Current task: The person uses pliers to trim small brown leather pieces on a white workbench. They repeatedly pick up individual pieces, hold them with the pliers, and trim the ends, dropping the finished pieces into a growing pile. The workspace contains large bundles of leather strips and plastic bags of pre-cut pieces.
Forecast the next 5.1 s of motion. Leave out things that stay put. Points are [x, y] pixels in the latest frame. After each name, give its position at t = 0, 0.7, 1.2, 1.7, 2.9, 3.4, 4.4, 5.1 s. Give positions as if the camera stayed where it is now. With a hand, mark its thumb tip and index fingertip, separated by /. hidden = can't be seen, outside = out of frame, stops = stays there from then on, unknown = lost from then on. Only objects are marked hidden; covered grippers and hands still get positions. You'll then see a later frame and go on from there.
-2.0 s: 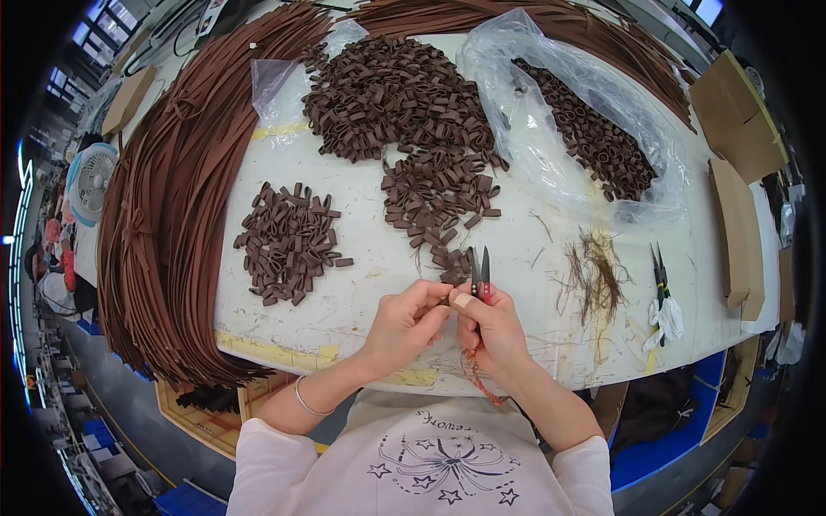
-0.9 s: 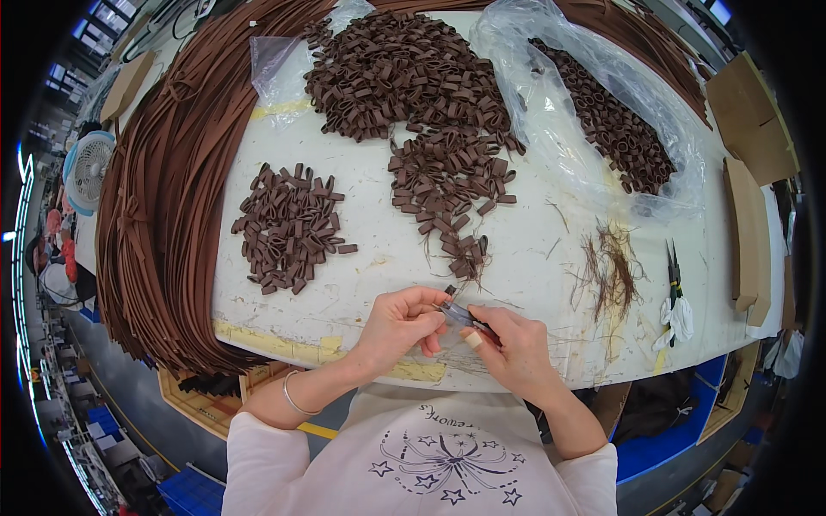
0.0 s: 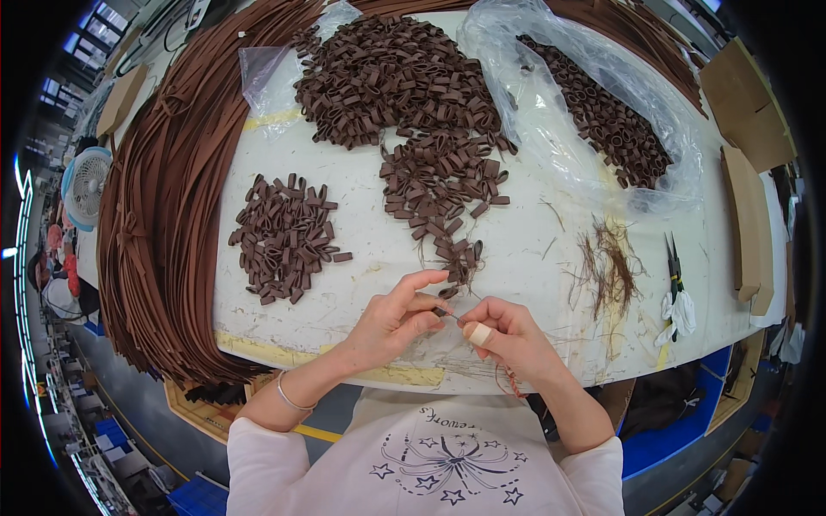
red and black thread snips: [467, 324] [523, 302] [500, 326] [470, 328] [465, 327] [462, 329] [471, 332] [466, 327]
small brown leather loop: [439, 312] [354, 261] [348, 250] stops
small brown leather loop: [448, 293] [448, 293] [440, 282] [430, 314] [431, 311] [432, 317] stops
left hand: [432, 316]/[440, 274] [353, 273]/[347, 263] [439, 291]/[435, 284] [424, 318]/[435, 303] [424, 317]/[426, 283] [427, 320]/[430, 283] [415, 315]/[430, 291] [414, 317]/[440, 301]
right hand: [466, 329]/[462, 328] [508, 309]/[522, 299] [489, 335]/[502, 320] [462, 339]/[474, 326] [465, 336]/[464, 332] [458, 337]/[456, 330] [463, 346]/[471, 330] [456, 337]/[465, 315]

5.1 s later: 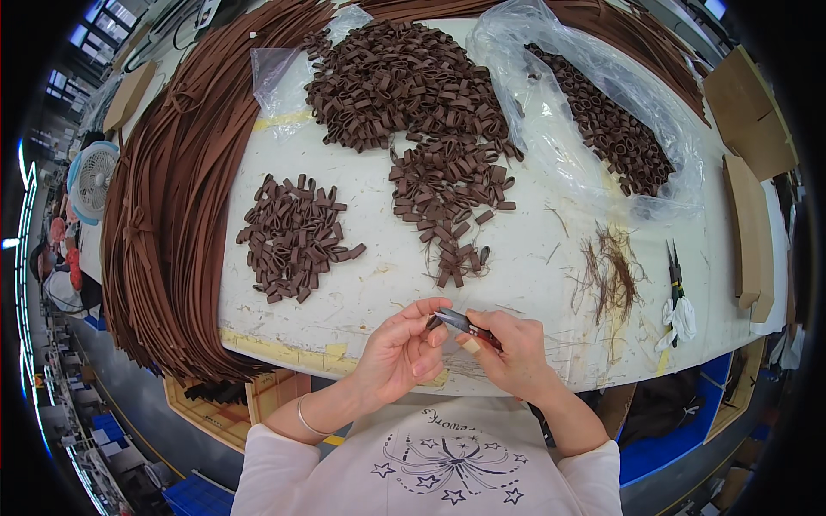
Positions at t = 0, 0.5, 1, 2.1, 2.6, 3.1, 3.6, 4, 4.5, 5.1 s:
red and black thread snips: [471, 329] [485, 319] [481, 319] [490, 328] [587, 348] [524, 301] [511, 271] [494, 242] [505, 291] [487, 327]
small brown leather loop: hidden hidden hidden hidden hidden hidden hidden hidden [482, 288] [440, 312]
left hand: [420, 318]/[446, 303] [417, 318]/[442, 305] [310, 253]/[307, 244] [433, 217]/[435, 202] [494, 360]/[509, 308] [434, 276]/[437, 273] [444, 291]/[446, 286] [460, 236]/[463, 230] [472, 300]/[477, 285] [436, 314]/[448, 298]
right hand: [461, 338]/[471, 317] [470, 331]/[482, 313] [475, 329]/[491, 320] [493, 333]/[485, 296] [571, 347]/[570, 316] [519, 307]/[522, 287] [503, 277]/[512, 270] [499, 252]/[497, 238] [481, 300]/[482, 298] [477, 340]/[481, 314]

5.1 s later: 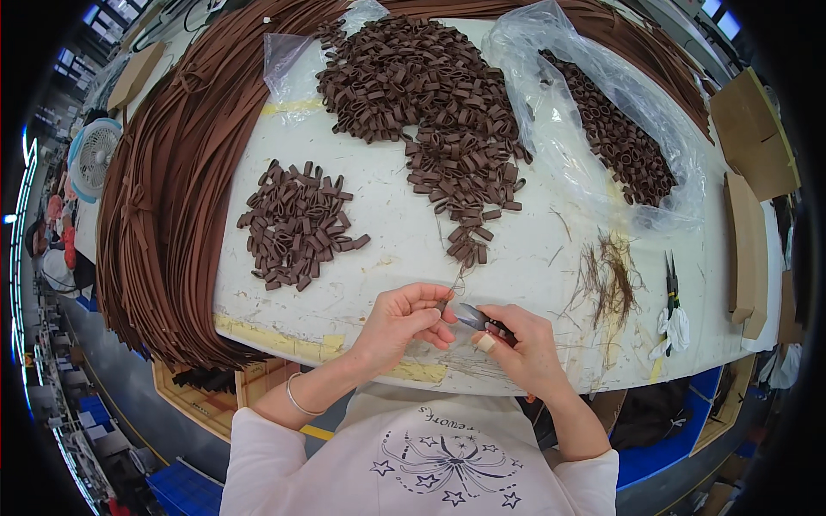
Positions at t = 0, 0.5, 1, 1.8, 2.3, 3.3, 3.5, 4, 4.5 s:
red and black thread snips: [488, 325] [478, 325] [479, 324] [471, 323] [474, 329] [483, 325] [478, 323] [481, 319] [458, 306]
small brown leather loop: [441, 307] [443, 314] [444, 314] [442, 315] [442, 317] [423, 306] [426, 311] [431, 301] [437, 300]
left hand: [438, 309]/[450, 294] [439, 317]/[453, 303] [438, 316]/[452, 302] [442, 320]/[455, 305] [432, 318]/[445, 280] [412, 297]/[433, 279] [415, 299]/[432, 286] [416, 285]/[426, 283] [426, 291]/[417, 283]
right hand: [477, 337]/[482, 311] [470, 334]/[472, 311] [471, 333]/[473, 314] [473, 333]/[473, 311] [471, 337]/[473, 328] [473, 337]/[483, 321] [468, 336]/[480, 315] [476, 330]/[486, 304] [484, 330]/[479, 306]

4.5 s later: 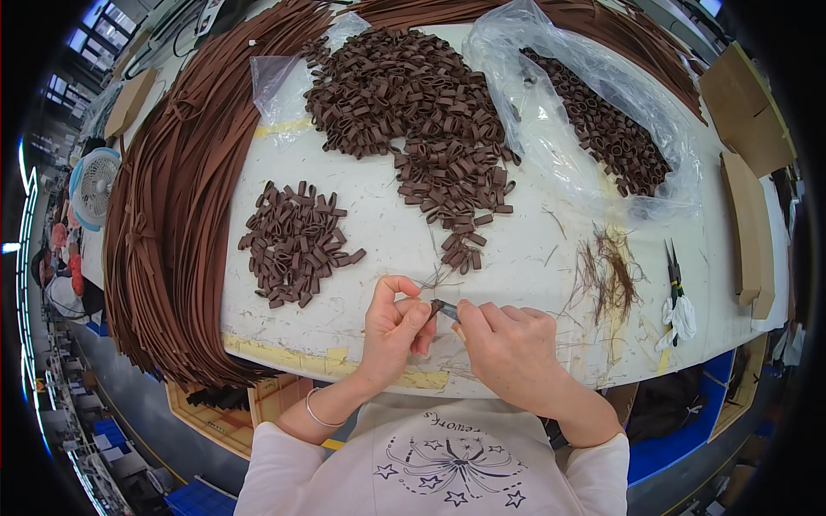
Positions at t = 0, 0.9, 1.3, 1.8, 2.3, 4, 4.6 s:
red and black thread snips: [454, 313] [469, 322] [475, 327] [480, 325] [480, 327] [517, 277] [478, 290]
small brown leather loop: [434, 308] [429, 320] [433, 330] [435, 332] [435, 329] hidden hidden
small brown leather loop: hidden hidden hidden hidden hidden [466, 260] [466, 316]
left hand: [422, 301]/[413, 294] [418, 315]/[434, 299] [423, 326]/[443, 308] [427, 320]/[443, 316] [425, 315]/[442, 314] [455, 266]/[455, 256] [460, 312]/[454, 307]
right hand: [482, 335]/[475, 312] [461, 333]/[469, 310] [464, 340]/[471, 318] [474, 343]/[474, 321] [474, 340]/[475, 324] [512, 290]/[522, 270] [469, 299]/[482, 306]

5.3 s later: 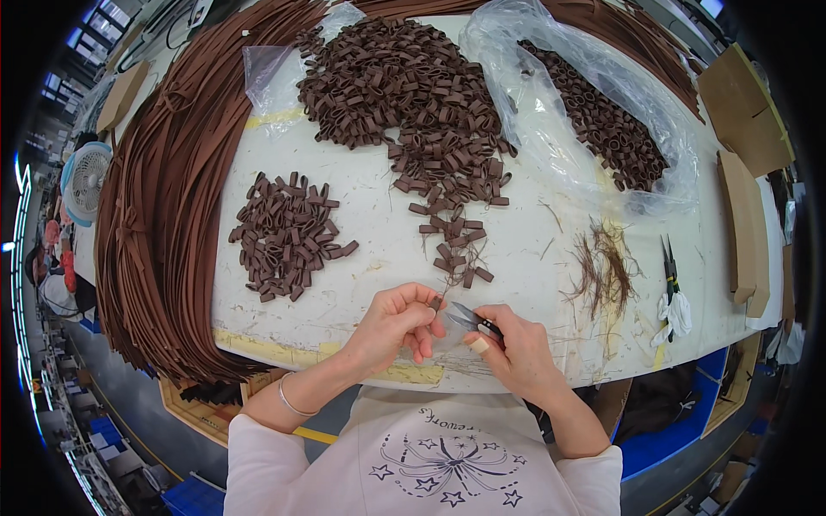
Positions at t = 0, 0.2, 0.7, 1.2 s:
red and black thread snips: [481, 324] [472, 326] [463, 321] [467, 321]

